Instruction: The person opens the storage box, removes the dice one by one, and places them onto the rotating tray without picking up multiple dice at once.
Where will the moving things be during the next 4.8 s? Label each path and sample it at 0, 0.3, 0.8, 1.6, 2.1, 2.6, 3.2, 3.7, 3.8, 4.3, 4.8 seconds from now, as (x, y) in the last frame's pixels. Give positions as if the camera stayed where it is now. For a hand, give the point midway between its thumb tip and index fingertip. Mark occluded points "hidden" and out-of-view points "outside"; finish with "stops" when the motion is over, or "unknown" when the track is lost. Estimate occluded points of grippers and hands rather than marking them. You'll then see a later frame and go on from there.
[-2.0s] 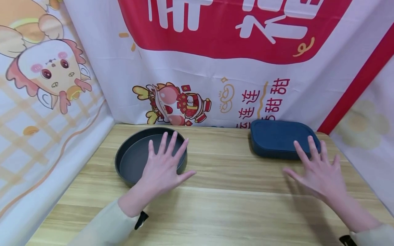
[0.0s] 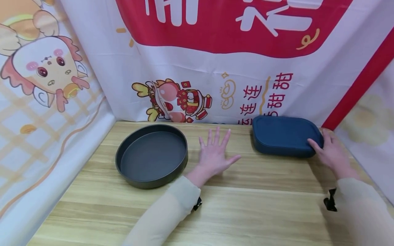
dark blue storage box: (287, 146) (287, 146) (287, 147) (287, 146) (284, 146) (276, 149) (262, 154) (248, 161) (245, 162) (240, 167) (238, 168)
dark blue box lid: (288, 133) (288, 133) (288, 133) (288, 132) (285, 133) (278, 135) (263, 141) (248, 148) (246, 149) (240, 153) (239, 155)
left hand: (233, 142) (243, 137) (252, 133) (256, 133) (252, 133) (244, 136) (229, 141) (213, 150) (211, 151) (204, 156) (203, 157)
right hand: (313, 133) (312, 133) (313, 134) (313, 135) (310, 137) (302, 140) (286, 145) (274, 153) (272, 154) (266, 159) (266, 161)

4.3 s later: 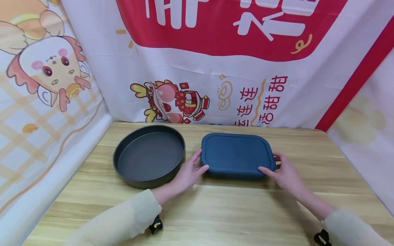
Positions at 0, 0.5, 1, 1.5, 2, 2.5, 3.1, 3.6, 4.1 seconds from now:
right hand: (263, 159) (262, 161) (255, 168) (257, 174) (256, 177) (256, 176) (256, 171) (260, 167) (263, 161)

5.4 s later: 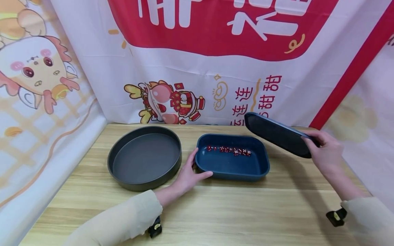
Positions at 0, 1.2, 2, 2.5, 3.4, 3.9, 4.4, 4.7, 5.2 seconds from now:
dark blue box lid: (281, 135) (293, 155) (298, 164) (293, 161) stops
right hand: (300, 134) (315, 156) (319, 169) (315, 165) (262, 143) (243, 146) (238, 146) (236, 149) (232, 152)

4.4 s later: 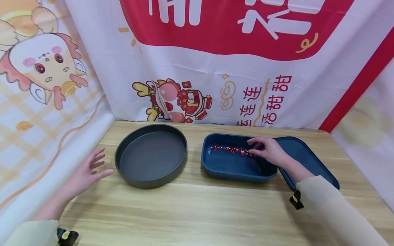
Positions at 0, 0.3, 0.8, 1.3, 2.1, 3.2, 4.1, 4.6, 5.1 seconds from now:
red die with white dots: hidden hidden (243, 152) (242, 156) (235, 147) (168, 147) (156, 162) stops
left hand: (105, 158) (111, 161) (115, 161) stops
right hand: (245, 147) (243, 149) (239, 152) (237, 155) (230, 148) (163, 148) (153, 163) (158, 157) (182, 151)

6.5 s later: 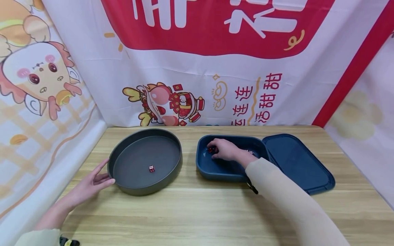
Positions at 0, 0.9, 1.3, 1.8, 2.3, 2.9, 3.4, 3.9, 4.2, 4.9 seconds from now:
red die with white dots: (211, 150) (213, 152) (209, 144) (189, 149) (164, 152) (158, 157) (156, 162) stops
right hand: (206, 152) (208, 153) (204, 146) (185, 150) (160, 153) (153, 158) (152, 162) (158, 155) (171, 152) (209, 148)

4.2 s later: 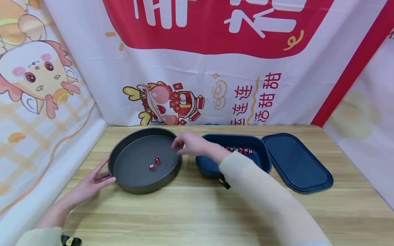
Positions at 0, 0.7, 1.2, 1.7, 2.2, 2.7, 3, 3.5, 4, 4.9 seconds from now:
red die with white dots: (217, 149) (218, 149) (218, 149) (218, 152) (218, 153) (212, 147) (202, 145) (174, 150) (162, 151) (162, 155)
right hand: (172, 151) (209, 147) (212, 151) (212, 154) (213, 155) (206, 148) (197, 146) (170, 150) (157, 153) (158, 154)

